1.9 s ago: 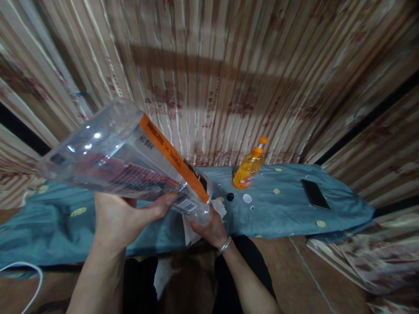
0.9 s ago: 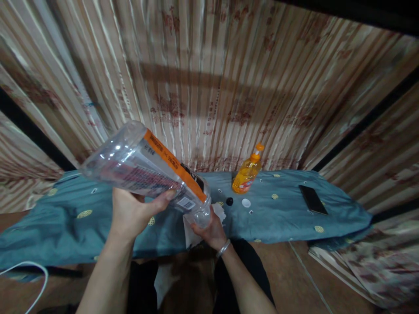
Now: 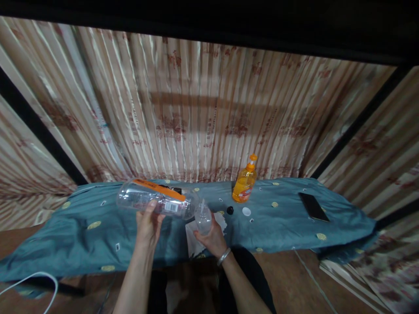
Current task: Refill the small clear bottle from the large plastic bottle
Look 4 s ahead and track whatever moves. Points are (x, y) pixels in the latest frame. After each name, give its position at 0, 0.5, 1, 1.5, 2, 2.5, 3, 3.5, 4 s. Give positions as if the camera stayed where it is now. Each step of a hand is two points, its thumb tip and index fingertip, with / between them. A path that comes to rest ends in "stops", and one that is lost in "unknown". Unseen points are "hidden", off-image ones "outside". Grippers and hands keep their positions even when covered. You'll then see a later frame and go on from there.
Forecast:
large clear bottle with orange label: (157, 199) (168, 209) (168, 213) (168, 213) (166, 217) (165, 222) (161, 221) (161, 222) (159, 220)
black bottle cap: (230, 210) (230, 210) (230, 210) (230, 210) (232, 213) (217, 232) (213, 200) (206, 202) (207, 203)
left hand: (158, 199)/(153, 199) (154, 207)/(166, 201) (152, 213)/(163, 204) (151, 215)/(162, 207) (152, 217)/(162, 211) (152, 221)/(161, 216) (150, 221)/(158, 216) (150, 220)/(157, 215) (147, 222)/(155, 216)
right hand: (196, 232)/(203, 208) (194, 233)/(214, 204) (195, 234)/(212, 206) (228, 227)/(235, 207) (235, 218)/(230, 211) (213, 239)/(213, 226) (212, 206)/(207, 195) (208, 207)/(201, 201) (245, 213)/(244, 202)

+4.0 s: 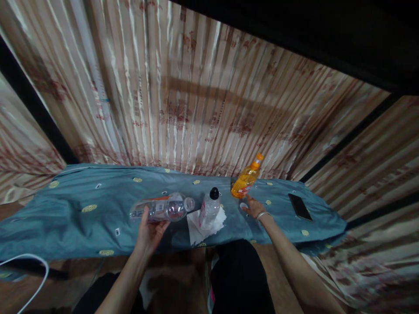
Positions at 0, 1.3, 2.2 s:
large clear bottle with orange label: (162, 208) (151, 216) (147, 214)
white bottle cap: (244, 207) (177, 214) (175, 209)
left hand: (150, 209)/(158, 203) (136, 216)/(147, 210) (131, 214)/(141, 208)
right hand: (243, 207)/(243, 198) (180, 223)/(171, 209) (175, 210)/(178, 211)

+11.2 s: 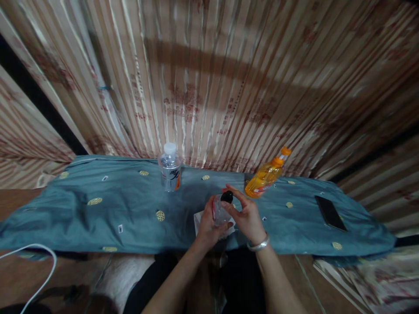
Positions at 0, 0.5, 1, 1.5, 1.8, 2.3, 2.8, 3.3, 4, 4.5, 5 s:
small clear bottle with pink label: (221, 211) (219, 212) (198, 209) (188, 212) (196, 211) (210, 211) (213, 211) (214, 212) (211, 212) (216, 214) (205, 213)
black bottle cap: (227, 197) (226, 197) (194, 191) (184, 192) (193, 192) (210, 195) (218, 196) (220, 194) (220, 192) (221, 198) (198, 186)
white paper tissue: (217, 229) (217, 229) (214, 225) (209, 228) (208, 225) (220, 199) (222, 210) (223, 211) (228, 204) (223, 204) (216, 226)
left hand: (232, 222)/(217, 197) (231, 221)/(217, 197) (212, 218)/(196, 198) (202, 219)/(187, 200) (209, 220)/(193, 198) (220, 222)/(206, 196) (219, 224)/(205, 197) (214, 212)/(210, 200) (214, 211)/(210, 200) (221, 219)/(213, 201) (208, 212)/(198, 195)
right hand: (223, 202)/(222, 190) (227, 199)/(226, 187) (223, 216)/(226, 206) (214, 215)/(214, 213) (209, 217)/(208, 214) (221, 200)/(214, 190) (223, 213)/(227, 193) (224, 213)/(228, 196) (216, 222)/(216, 205) (235, 195)/(220, 192) unknown

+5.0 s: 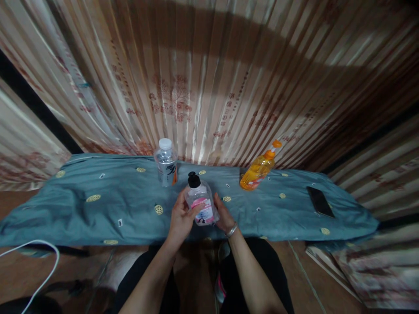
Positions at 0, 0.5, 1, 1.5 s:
small clear bottle with pink label: (201, 204) (201, 210) (193, 198) (182, 196)
black bottle cap: (194, 180) (199, 182) (192, 181) (178, 177)
white paper tissue: (212, 215) (206, 234) (230, 201) (209, 210)
left hand: (204, 203)/(195, 188) (203, 206)/(194, 189) (197, 202)/(187, 187) (188, 199)/(176, 186)

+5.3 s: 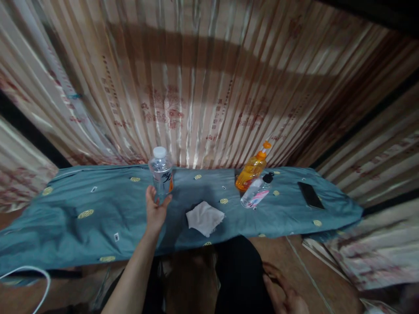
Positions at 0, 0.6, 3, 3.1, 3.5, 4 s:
large clear bottle with orange label: (162, 175) (160, 173) (174, 192) (177, 195) (166, 193) (163, 189)
white bottle cap: (159, 152) (157, 153) (173, 176) (173, 180) (153, 168) (160, 170)
white paper tissue: (205, 218) (201, 217) (182, 181) (185, 177) (182, 188) (177, 203)
left hand: (167, 192)/(152, 185) (165, 193)/(145, 186) (185, 205)/(167, 187) (185, 207)/(171, 189) (176, 200)/(163, 187) (173, 199)/(150, 186)
right hand: (265, 277)/(261, 267) (205, 231)/(205, 208) (186, 179)/(179, 169) (188, 173)/(175, 174) unknown

